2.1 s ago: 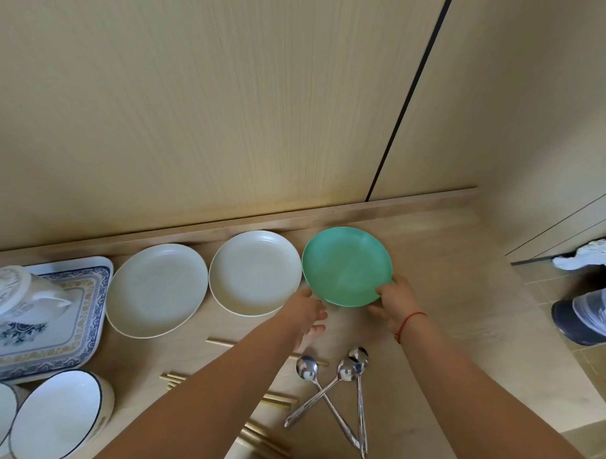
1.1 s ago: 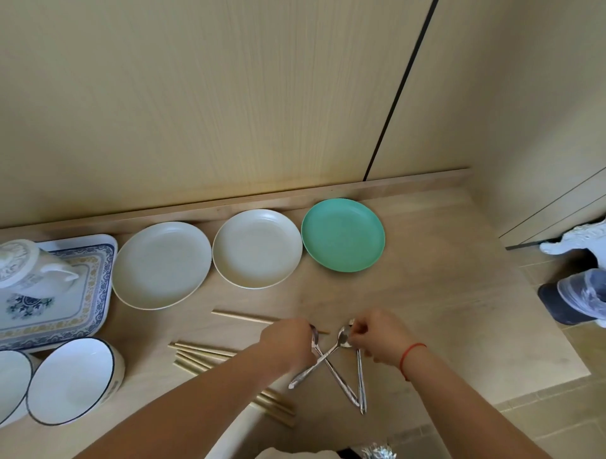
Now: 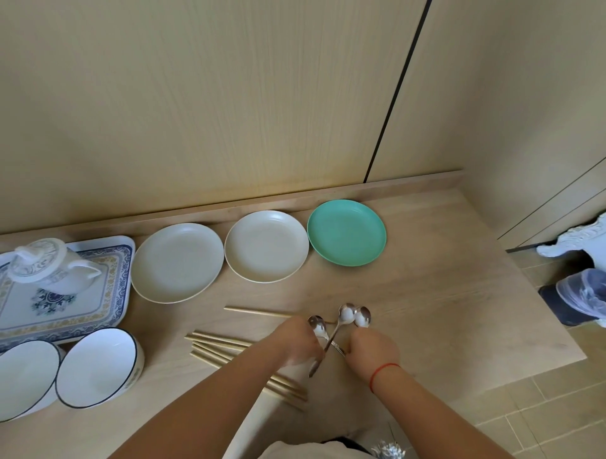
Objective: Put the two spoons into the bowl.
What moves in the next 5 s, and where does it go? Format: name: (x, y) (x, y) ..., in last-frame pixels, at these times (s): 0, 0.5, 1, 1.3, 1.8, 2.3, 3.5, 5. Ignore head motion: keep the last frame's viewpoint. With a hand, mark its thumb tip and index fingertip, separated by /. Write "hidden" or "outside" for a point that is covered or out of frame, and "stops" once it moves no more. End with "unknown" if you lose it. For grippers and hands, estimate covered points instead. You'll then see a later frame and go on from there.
metal spoon: (331, 338) (312, 331) (272, 306) (209, 307) (86, 372) (102, 389) (108, 380) (111, 379)
metal spoon: (339, 349) (336, 348) (322, 306) (249, 296) (125, 324) (87, 378) (106, 379) (111, 378)
metal spoon: (364, 325) (364, 325) (364, 325) (364, 325) (364, 325) (364, 325) (364, 325) (367, 340)
left hand: (319, 355)/(313, 353) (307, 350)/(299, 353) (260, 329)/(260, 336) (201, 329)/(193, 341) (83, 391)/(66, 413) (103, 405)/(101, 418) (96, 415)/(117, 407) (239, 378)/(248, 317)
right hand: (357, 344)/(354, 345) (346, 354)/(350, 351) (325, 299)/(324, 307) (251, 289)/(254, 295) (121, 325)/(122, 333) (66, 379)/(92, 386) (93, 419)/(99, 397) (372, 348)/(373, 342)

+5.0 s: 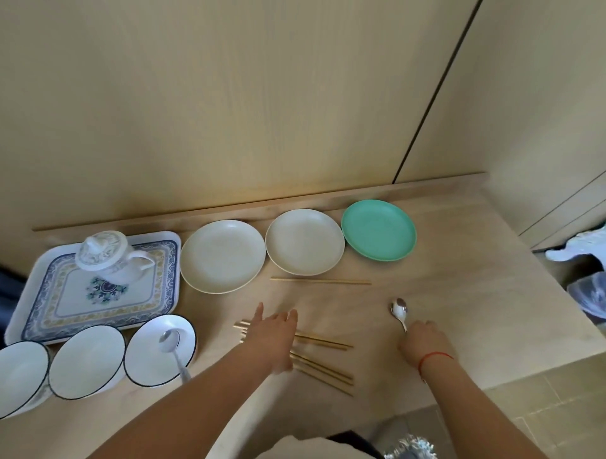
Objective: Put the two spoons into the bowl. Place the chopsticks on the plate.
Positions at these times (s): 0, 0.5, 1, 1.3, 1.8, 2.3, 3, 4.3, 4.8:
metal spoon: (406, 330) (402, 338) (349, 313) (304, 310) (234, 287) (165, 333) (165, 361) (180, 359) (172, 353)
left hand: (289, 363)/(293, 307) (290, 357)/(288, 314) (300, 320)/(286, 292) (286, 302)/(282, 301) (215, 291)/(214, 293) (125, 328)/(132, 331) (135, 360)/(151, 349) (141, 365)/(171, 345) (214, 312)/(226, 304)
right hand: (412, 337)/(411, 332) (410, 342)/(406, 345) (361, 320)/(360, 328) (318, 317)/(317, 322) (241, 297)/(232, 283) (167, 334)/(167, 331) (167, 386)/(176, 389) (189, 368)/(193, 364) (282, 306)/(289, 311)

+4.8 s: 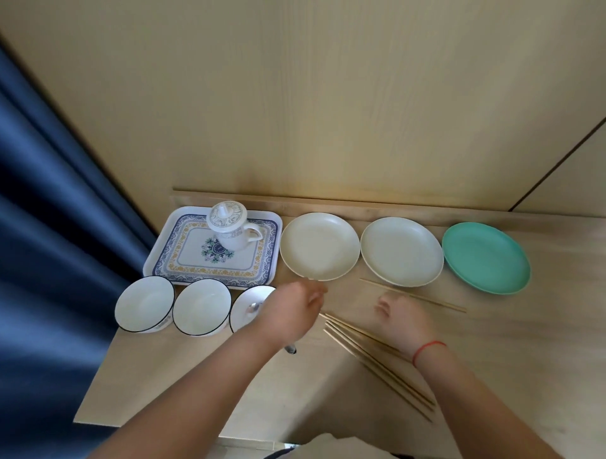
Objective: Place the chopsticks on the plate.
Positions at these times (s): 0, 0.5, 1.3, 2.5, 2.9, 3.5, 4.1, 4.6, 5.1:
wooden chopstick: (414, 295) (409, 292) (405, 325) (438, 290) (496, 282) (486, 285) (497, 272) (492, 276) (492, 276)
wooden chopstick: hidden hidden (387, 351) (396, 309) (465, 286) (480, 282) (482, 274) stops
left hand: (319, 295)/(328, 291) (354, 334)/(348, 341) (371, 340)/(379, 351) (397, 295)/(391, 304) (465, 270)/(459, 276) (488, 270)/(481, 269) (470, 263)/(459, 273) (398, 337)/(393, 340) (394, 349)/(396, 348)
right hand: (375, 308)/(379, 314) (440, 314)/(433, 296) (424, 347)/(426, 346) (455, 311)/(455, 312) (499, 302)/(504, 308) (495, 298)/(496, 303) (484, 293)/(481, 297) (422, 348)/(422, 350) (419, 352)/(431, 357)

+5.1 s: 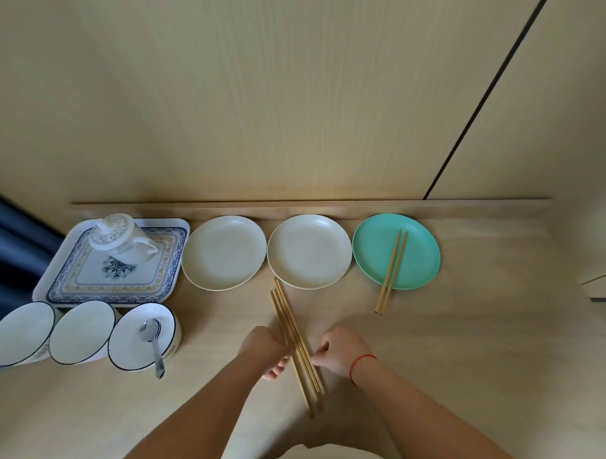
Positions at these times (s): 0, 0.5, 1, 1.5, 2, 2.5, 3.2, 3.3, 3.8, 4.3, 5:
wooden chopstick: (292, 354) (290, 355) (273, 341) (280, 278) (363, 273) (383, 268) stops
wooden chopstick: (300, 335) (301, 337) (305, 328) (340, 290) (411, 284) (403, 274) stops
wooden chopstick: hidden hidden hidden (307, 352) (307, 352) (307, 352) (307, 352) (307, 352) (307, 352) (296, 351) (286, 358)
left hand: (287, 358)/(279, 359) (291, 352)/(291, 361) (275, 341)/(273, 349) (279, 285)/(278, 282) (359, 268)/(357, 277) (380, 264)/(380, 262) (369, 273)/(368, 268) (358, 279)/(357, 274) (294, 339)/(282, 351) (308, 360)/(279, 376) (283, 376)/(281, 370)
right hand: (312, 358)/(325, 362) (313, 357)/(317, 356) (316, 342)/(320, 341) (351, 311)/(356, 315) (408, 297)/(415, 308) (401, 286)/(417, 296) (400, 289)/(408, 303) (400, 287)/(408, 299) (327, 339)/(332, 336) (306, 367)/(326, 359) (305, 363)/(325, 359)

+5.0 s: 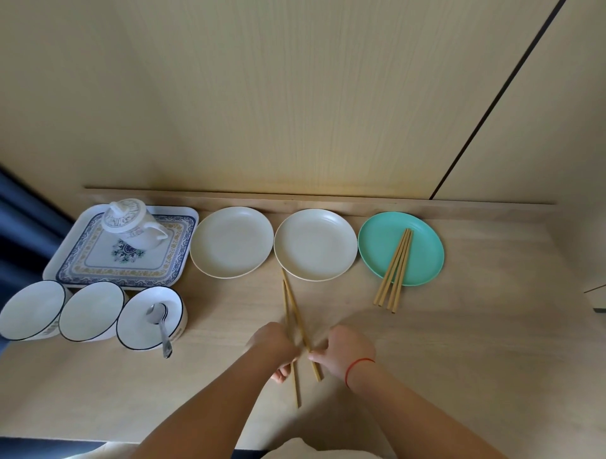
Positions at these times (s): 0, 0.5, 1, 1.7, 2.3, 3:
wooden chopstick: (292, 344) (278, 341) (272, 307) (382, 254) (392, 254) (392, 257)
wooden chopstick: (302, 326) (315, 331) (321, 306) (430, 262) (418, 260) (411, 258)
left hand: (286, 363)/(285, 356) (272, 355)/(274, 349) (269, 319)/(262, 333) (367, 266)/(362, 272) (378, 264)/(376, 266) (376, 267)/(382, 267)
right hand: (308, 351)/(328, 349) (325, 343)/(326, 339) (341, 339)/(342, 338) (417, 299)/(420, 297) (402, 287)/(404, 268) (396, 278)/(396, 259)

